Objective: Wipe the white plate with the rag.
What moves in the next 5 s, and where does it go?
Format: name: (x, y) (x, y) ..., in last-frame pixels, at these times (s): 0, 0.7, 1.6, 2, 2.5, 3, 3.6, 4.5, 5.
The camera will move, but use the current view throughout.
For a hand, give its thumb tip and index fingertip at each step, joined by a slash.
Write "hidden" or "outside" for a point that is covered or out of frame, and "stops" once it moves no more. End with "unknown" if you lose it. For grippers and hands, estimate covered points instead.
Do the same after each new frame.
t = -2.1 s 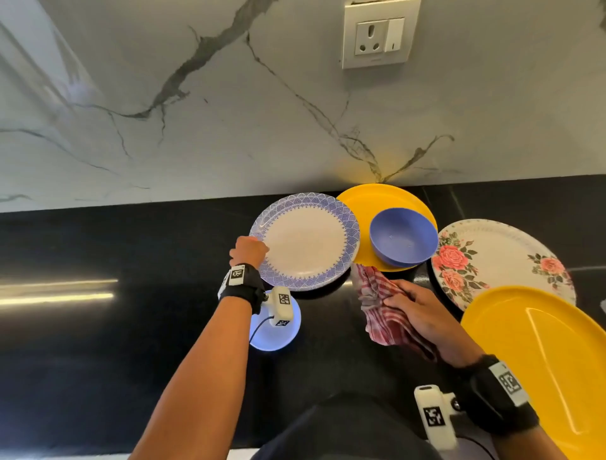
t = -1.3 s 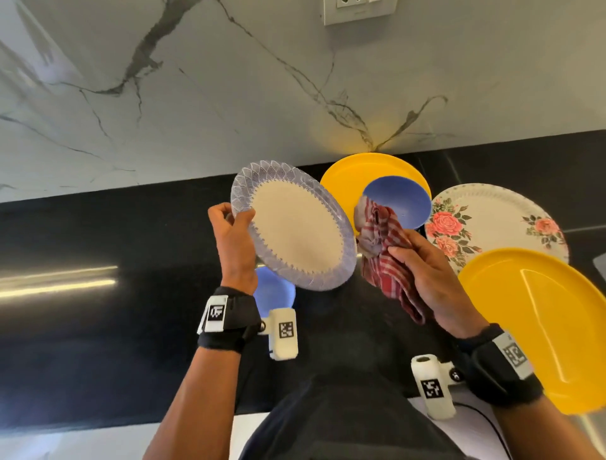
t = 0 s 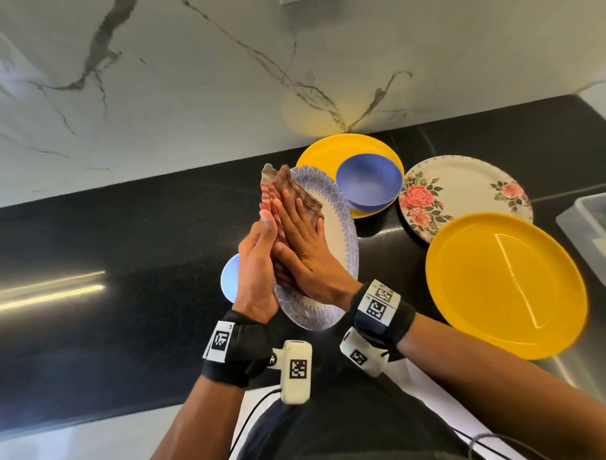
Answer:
white plate with blue patterned rim: (312, 248) (307, 251) (297, 246) (298, 243) (298, 244) (293, 245) (300, 245) (289, 249) (325, 250)
red checkered rag: (287, 209) (336, 222) (337, 245) (323, 249) (284, 250) (340, 257) (294, 263) (316, 283) (383, 253)
left hand: (265, 208)/(282, 204) (265, 217)/(281, 226) (249, 214)/(273, 223) (249, 212)/(274, 214) (255, 210)/(270, 208) (247, 213)/(265, 205) (254, 208)/(274, 202) (230, 210)/(246, 206) (267, 203)/(296, 230)
right hand: (277, 240)/(277, 200) (326, 215)/(344, 188) (325, 249)/(333, 223) (311, 258)/(317, 228) (275, 283)/(271, 241) (331, 275)/(331, 245) (295, 303)/(289, 258) (321, 323)/(318, 283) (384, 252)/(380, 221)

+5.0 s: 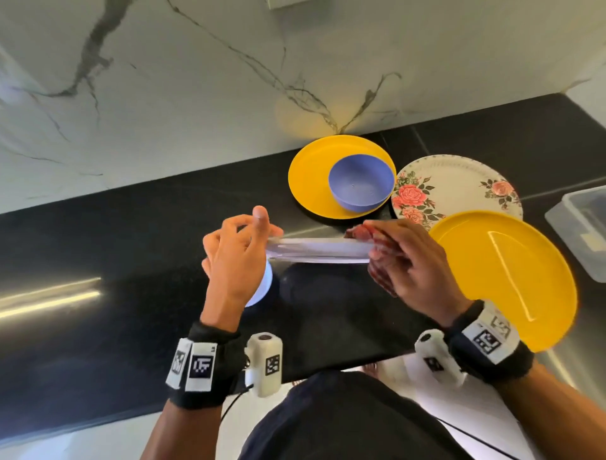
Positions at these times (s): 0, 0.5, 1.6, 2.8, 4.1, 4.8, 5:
white plate with blue patterned rim: (317, 249) (338, 243) (329, 244) (323, 241) (320, 243) (317, 246) (316, 246)
red checkered rag: (374, 251) (384, 172) (365, 196) (361, 241) (364, 250) (306, 256) (328, 265)
left hand: (258, 205)/(288, 230) (324, 219)/(340, 213) (302, 221)/(315, 216) (285, 220)/(305, 224) (280, 216)/(298, 213) (266, 211)/(290, 217) (267, 215)/(286, 216)
right hand: (374, 250)/(370, 220) (382, 173)/(390, 137) (345, 210)/(361, 176) (345, 238)/(366, 212) (349, 252)/(358, 226) (302, 302)/(293, 266) (323, 309)/(316, 272)

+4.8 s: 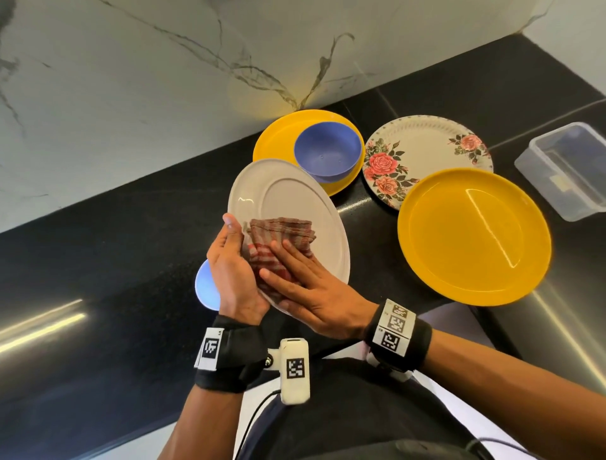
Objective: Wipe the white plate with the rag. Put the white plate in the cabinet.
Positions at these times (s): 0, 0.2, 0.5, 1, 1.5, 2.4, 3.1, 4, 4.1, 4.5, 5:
white plate with blue patterned rim: (289, 237) (288, 237) (286, 234) (283, 230) (281, 233) (299, 221) (327, 205) hidden hidden hidden hidden
red checkered rag: (280, 248) (305, 253) (341, 253) (323, 288) (290, 264) (364, 256) (365, 261) stops
left hand: (225, 210)/(255, 210) (228, 214)/(251, 210) (230, 215)/(257, 209) (233, 206)/(260, 200) (227, 208)/(254, 200) (271, 199)/(286, 190) (315, 274)/(320, 223) unknown
right hand: (283, 296)/(267, 261) (307, 299)/(294, 263) (331, 269)/(335, 236) (323, 305)/(321, 255) (292, 309)/(277, 263) (361, 258)/(360, 231) (375, 167)/(362, 111) unknown

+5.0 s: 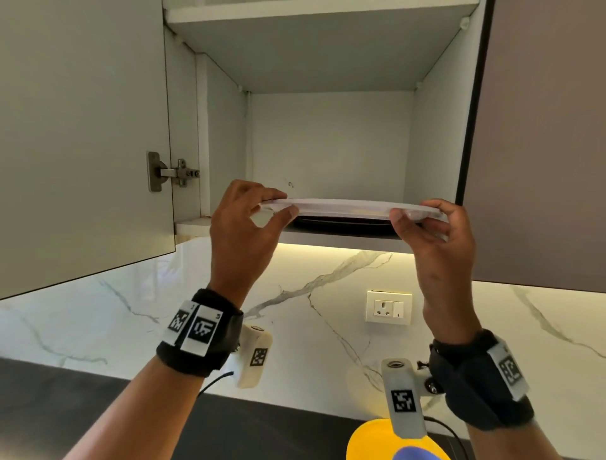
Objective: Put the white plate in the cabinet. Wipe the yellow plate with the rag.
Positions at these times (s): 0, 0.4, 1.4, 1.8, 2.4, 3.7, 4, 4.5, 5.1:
small yellow plate: (393, 448) (393, 448) (393, 448) (393, 448) (393, 448) (393, 448) (393, 448) (393, 448) outside
large blue bowl: (417, 455) (417, 455) (417, 455) (417, 455) (417, 455) (347, 437) (334, 436) (326, 439) (325, 437)
left hand: (292, 209)/(281, 196) (313, 214)/(304, 206) (308, 328)/(304, 319) outside outside (337, 456)/(335, 454) (323, 455)/(322, 451) outside/(309, 448) outside
right hand: (401, 214)/(423, 200) (389, 222)/(410, 198) (411, 374)/(412, 357) outside outside outside outside outside outside

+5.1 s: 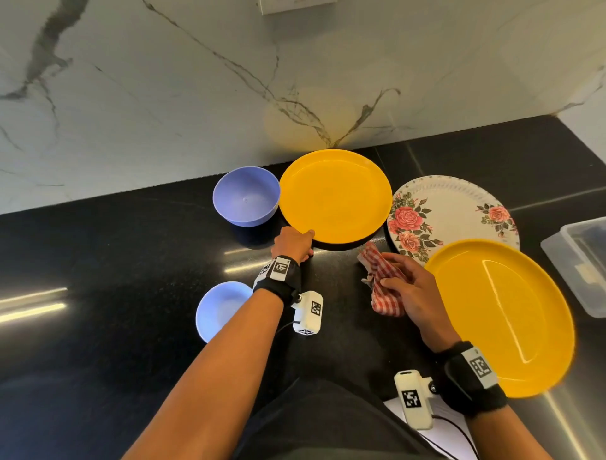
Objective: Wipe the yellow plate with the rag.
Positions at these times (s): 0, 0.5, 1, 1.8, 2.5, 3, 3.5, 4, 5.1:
red checkered rag: (382, 280) (404, 253) (349, 248) (334, 267) (333, 266) (301, 255) (345, 251) (285, 238) (291, 217)
small yellow plate: (335, 196) (338, 199) (325, 236) (332, 244) (321, 242) (319, 244) (319, 245) (315, 243) (322, 253)
left hand: (312, 228)/(310, 240) (309, 221)/(304, 227) (283, 208)/(279, 215) (284, 211)/(283, 205) (268, 214)/(273, 199) (266, 215)/(271, 208) (262, 214)/(267, 201) (242, 213)/(270, 202) (263, 207)/(284, 204)
right hand: (382, 281)/(380, 255) (413, 255)/(415, 229) (355, 246)/(359, 219) (330, 283)/(330, 250) (328, 281)/(333, 248) (296, 285)/(287, 252) (339, 259)/(340, 231) (283, 272)/(276, 238) (276, 249)/(275, 212)

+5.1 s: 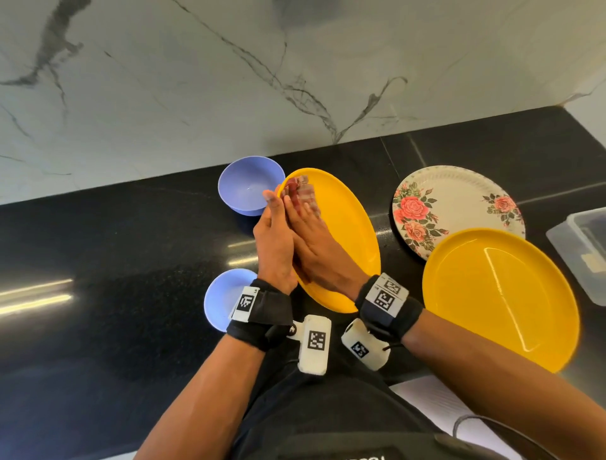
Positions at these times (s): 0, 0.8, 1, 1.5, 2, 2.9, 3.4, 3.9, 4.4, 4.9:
red checkered rag: (300, 201) (341, 211) (315, 198) (314, 208) (348, 210) (365, 227) (370, 261) (365, 256) (406, 214) (417, 151)
small yellow plate: (329, 240) (333, 249) (334, 255) (332, 260) (334, 256) (287, 230) (303, 215) (338, 213) (352, 227) (352, 216)
left hand: (272, 192)/(293, 190) (281, 206)/(282, 198) (285, 201)/(295, 197) (276, 211)/(294, 214) (273, 207)/(283, 204) (218, 199)/(226, 187) (228, 183)/(230, 181) (270, 205)/(265, 197) (338, 225)/(337, 218) (346, 207)/(340, 187)
right hand: (284, 234)/(283, 198) (330, 220)/(334, 194) (305, 220)/(303, 188) (303, 225)/(299, 196) (339, 217)/(342, 187) (372, 231)/(361, 200) (387, 287)/(389, 244) (368, 264)/(377, 236) (403, 230)/(394, 183) (414, 163)/(438, 113)

